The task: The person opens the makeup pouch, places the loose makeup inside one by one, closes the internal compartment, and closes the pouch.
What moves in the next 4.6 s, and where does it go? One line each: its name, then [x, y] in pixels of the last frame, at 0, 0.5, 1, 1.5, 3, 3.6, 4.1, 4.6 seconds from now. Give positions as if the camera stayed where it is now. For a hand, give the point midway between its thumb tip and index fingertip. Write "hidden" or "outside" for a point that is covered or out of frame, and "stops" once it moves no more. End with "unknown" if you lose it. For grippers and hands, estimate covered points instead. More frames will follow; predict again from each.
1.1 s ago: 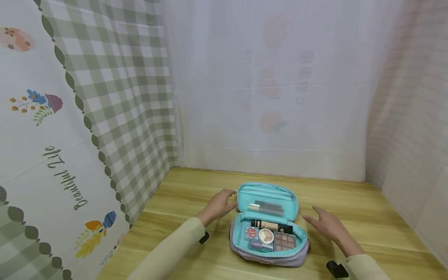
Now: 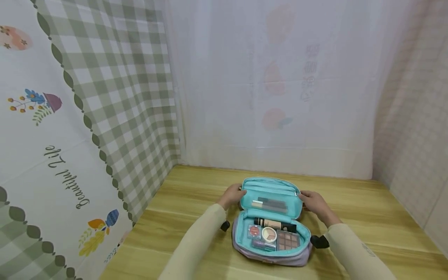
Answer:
left hand: [249, 189] [248, 183] [262, 184] [303, 202] [300, 202] [267, 198] [241, 192] [244, 188]

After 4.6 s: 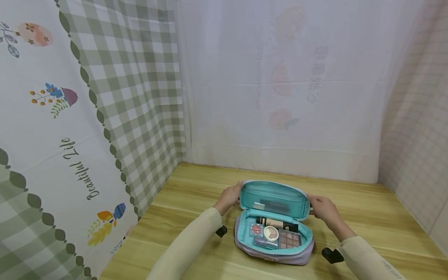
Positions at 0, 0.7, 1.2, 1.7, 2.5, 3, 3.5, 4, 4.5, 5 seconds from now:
lavender makeup pouch with turquoise lining: [274, 225] [275, 219] [275, 222] [276, 223] [277, 226] [277, 226] [276, 225] [271, 233] [270, 235] [273, 228]
left hand: [248, 188] [248, 189] [249, 213] [271, 211] [274, 211] [273, 211] [270, 211] [260, 213] [279, 204] [266, 197]
right hand: [313, 196] [314, 201] [316, 219] [310, 206] unknown

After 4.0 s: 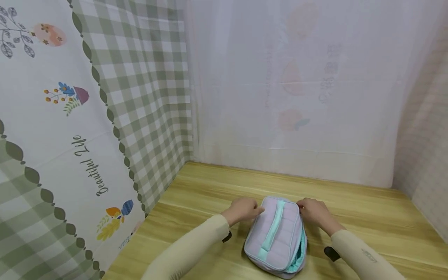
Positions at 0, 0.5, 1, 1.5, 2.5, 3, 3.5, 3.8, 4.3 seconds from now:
lavender makeup pouch with turquoise lining: [277, 236] [276, 238] [279, 231] [271, 217] [275, 222] [272, 216] [275, 235] [274, 235] hidden
left hand: [266, 214] [286, 206] [273, 199] [249, 200] [272, 206] [264, 199] [262, 218] [275, 198] unknown
right hand: [304, 213] [299, 211] [303, 216] [315, 225] [307, 249] [305, 230] [301, 205] [285, 233] unknown

